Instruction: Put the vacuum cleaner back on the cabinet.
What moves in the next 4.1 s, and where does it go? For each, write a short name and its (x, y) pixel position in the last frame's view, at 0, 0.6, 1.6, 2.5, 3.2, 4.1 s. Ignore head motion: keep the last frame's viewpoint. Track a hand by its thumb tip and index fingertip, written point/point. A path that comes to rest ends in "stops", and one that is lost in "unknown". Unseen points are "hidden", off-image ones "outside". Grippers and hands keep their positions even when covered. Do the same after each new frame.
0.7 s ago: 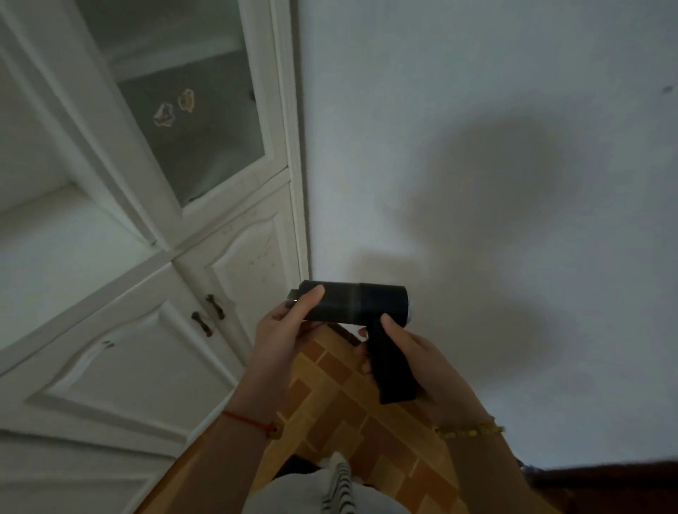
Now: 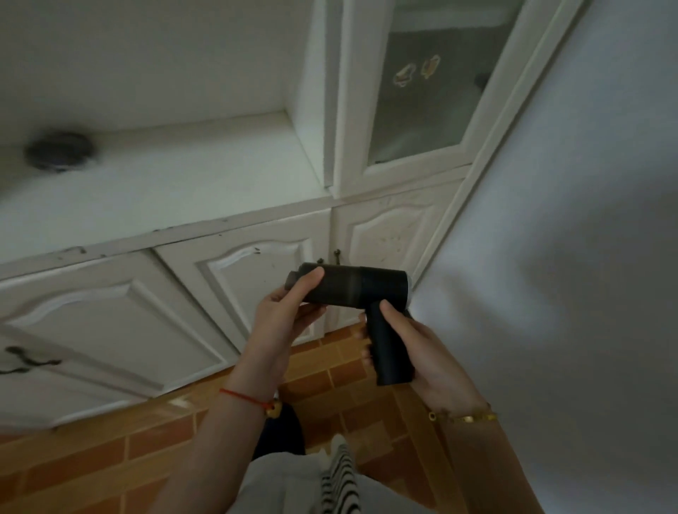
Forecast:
black handheld vacuum cleaner: (372, 291) (231, 178) (233, 116) (253, 102) (249, 95) (253, 95)
left hand: (319, 274)/(320, 279) (184, 166)/(194, 177) (191, 115)/(200, 126) (211, 98)/(217, 104) (213, 105)/(217, 102) (222, 104)/(222, 106)
right hand: (380, 306)/(359, 320) (236, 189)/(236, 204) (242, 133)/(251, 135) (265, 116)/(273, 129) (275, 113)/(276, 115) (285, 118)/(278, 118)

